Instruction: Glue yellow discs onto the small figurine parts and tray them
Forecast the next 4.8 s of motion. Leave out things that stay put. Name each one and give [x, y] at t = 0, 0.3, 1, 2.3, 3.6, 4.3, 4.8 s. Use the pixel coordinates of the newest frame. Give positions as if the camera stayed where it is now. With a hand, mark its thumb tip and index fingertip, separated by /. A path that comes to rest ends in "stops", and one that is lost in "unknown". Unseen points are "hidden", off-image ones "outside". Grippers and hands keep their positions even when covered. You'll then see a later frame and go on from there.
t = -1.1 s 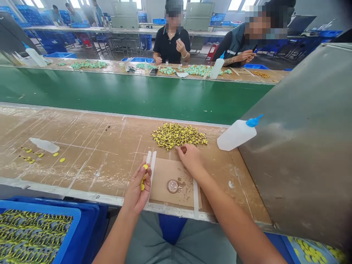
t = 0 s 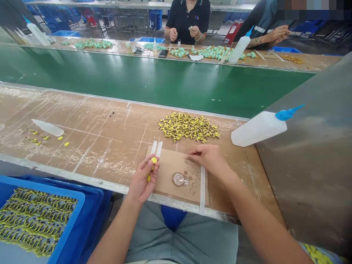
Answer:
yellow disc: [154, 160] [156, 161] [157, 164] [158, 165] [170, 180] stops
yellow and black figurine: hidden hidden [185, 175] [183, 175] [174, 178] stops
handful of yellow discs: [149, 178] [150, 179] hidden hidden [159, 187] stops
left hand: [153, 162]/[152, 155] [156, 165]/[154, 157] [156, 165]/[159, 160] [157, 167]/[160, 161] [169, 181]/[173, 173] stops
right hand: [187, 156]/[188, 156] [188, 155]/[184, 152] [190, 179]/[189, 176] [188, 180]/[187, 176] [180, 180]/[181, 175] [179, 181]/[179, 177] [177, 183]/[177, 180]

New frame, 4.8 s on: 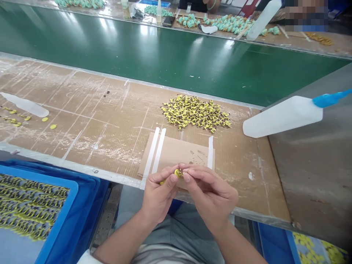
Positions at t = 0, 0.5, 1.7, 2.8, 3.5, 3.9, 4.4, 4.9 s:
yellow disc: [177, 172] [177, 176] [175, 180] [177, 181] [174, 180] [161, 175] [142, 156] [129, 145]
yellow and black figurine: [181, 173] [181, 177] [179, 182] [181, 183] [178, 180] [165, 173] [127, 142] [129, 143]
handful of yellow discs: [162, 183] hidden [155, 192] [157, 200] [152, 196] [125, 182] [96, 178] [108, 183]
left hand: [177, 174]/[181, 166] [176, 184]/[179, 169] [176, 188]/[175, 183] [178, 192]/[180, 184] [173, 190]/[173, 180] [126, 166]/[134, 162] [91, 171]/[100, 149] [103, 171]/[114, 152]
right hand: [186, 177]/[188, 175] [185, 181]/[189, 180] [184, 183]/[189, 182] [186, 186]/[191, 185] [183, 182]/[188, 177] [166, 171]/[169, 168] [126, 145]/[125, 144] [113, 169]/[108, 166]

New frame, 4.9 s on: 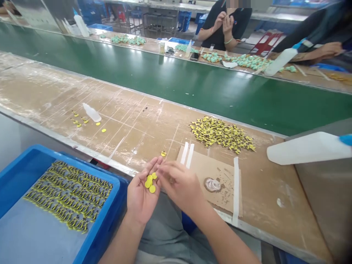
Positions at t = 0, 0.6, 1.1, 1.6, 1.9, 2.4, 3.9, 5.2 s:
yellow disc: [155, 176] [193, 192] [195, 193] [185, 180] [184, 177] [184, 176] [196, 177] [196, 178]
yellow and black figurine: hidden hidden hidden hidden hidden [225, 154] [227, 179] [224, 182]
handful of yellow discs: [150, 184] [184, 204] [183, 201] [182, 199] [178, 196] [180, 194] hidden hidden
left hand: [149, 172]/[154, 158] [188, 187]/[189, 180] [196, 195]/[192, 186] [188, 184]/[182, 174] [184, 182]/[181, 171] [185, 180]/[182, 170] [194, 177]/[194, 170] [195, 178]/[196, 172]
right hand: [162, 171]/[158, 169] [199, 193]/[197, 185] [216, 184]/[214, 177] [217, 148]/[217, 144] [210, 145]/[207, 142] [227, 155]/[221, 152] [230, 183]/[231, 176] [227, 188]/[231, 183]

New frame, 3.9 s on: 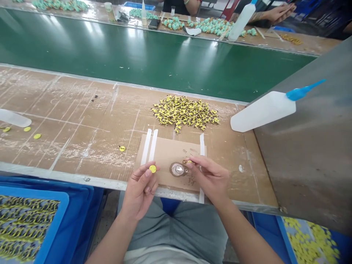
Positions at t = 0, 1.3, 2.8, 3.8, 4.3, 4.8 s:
yellow disc: [153, 169] [153, 169] [167, 175] [167, 178] stops
yellow and black figurine: [186, 161] [183, 166] [171, 175] [170, 177] stops
left hand: [150, 169]/[151, 161] [150, 170]/[153, 163] [165, 176]/[169, 169] [167, 183]/[168, 171] [168, 183]/[166, 175] [165, 185]/[164, 177]
right hand: [190, 164]/[190, 158] [188, 171]/[187, 167] [176, 177]/[180, 173] [175, 181]/[178, 179] [176, 182]/[181, 181] [174, 182]/[179, 182]

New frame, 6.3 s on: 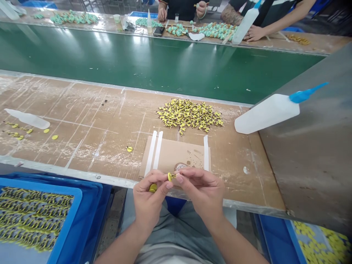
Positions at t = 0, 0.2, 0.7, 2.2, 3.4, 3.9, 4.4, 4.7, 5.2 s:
yellow disc: [169, 177] [167, 177] [137, 168] [113, 153] stops
yellow and black figurine: [174, 176] [171, 176] [139, 167] [111, 151] stops
yellow disc: hidden hidden hidden [82, 190] [151, 212] [158, 193] [152, 182] [155, 176] [159, 165]
yellow and black figurine: hidden hidden hidden hidden hidden hidden [180, 130] [181, 129] [197, 151]
handful of yellow discs: [153, 188] [150, 188] [107, 192] [83, 195] hidden hidden hidden hidden hidden
left hand: [170, 183]/[166, 178] [168, 183]/[164, 179] [105, 175]/[112, 171] [75, 181]/[77, 172] [148, 209]/[155, 200] [158, 195]/[158, 184] [155, 184]/[151, 175] [156, 179]/[155, 170] [159, 168]/[156, 160]
right hand: [178, 178]/[182, 174] [175, 177]/[179, 174] [143, 169]/[144, 167] [108, 160]/[106, 153] unknown

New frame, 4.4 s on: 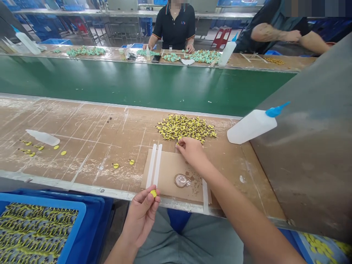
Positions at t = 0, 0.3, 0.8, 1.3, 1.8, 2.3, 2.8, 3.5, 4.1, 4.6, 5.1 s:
yellow disc: [153, 194] [156, 187] [160, 176] [161, 178] [161, 177] [161, 178] [161, 178] [162, 179] [176, 188] stops
yellow and black figurine: [178, 143] [178, 142] [193, 162] [185, 174] [182, 177] [184, 176] [181, 177] [191, 174] [183, 188] [180, 189] [178, 189]
left hand: [156, 195]/[153, 187] [157, 190]/[156, 181] [159, 179]/[157, 171] [162, 181]/[158, 172] [160, 179]/[159, 172] [160, 180]/[160, 172] [161, 180]/[160, 172] [161, 181]/[162, 174] [174, 187]/[177, 180] stops
right hand: [178, 146]/[178, 145] [179, 147]/[178, 142] [193, 164]/[195, 158] [188, 178]/[188, 175] [185, 178]/[184, 175] [187, 179]/[188, 175] [185, 179]/[182, 176] [194, 173]/[197, 168] [189, 190]/[192, 183] [185, 193]/[186, 187] [184, 193]/[185, 187]

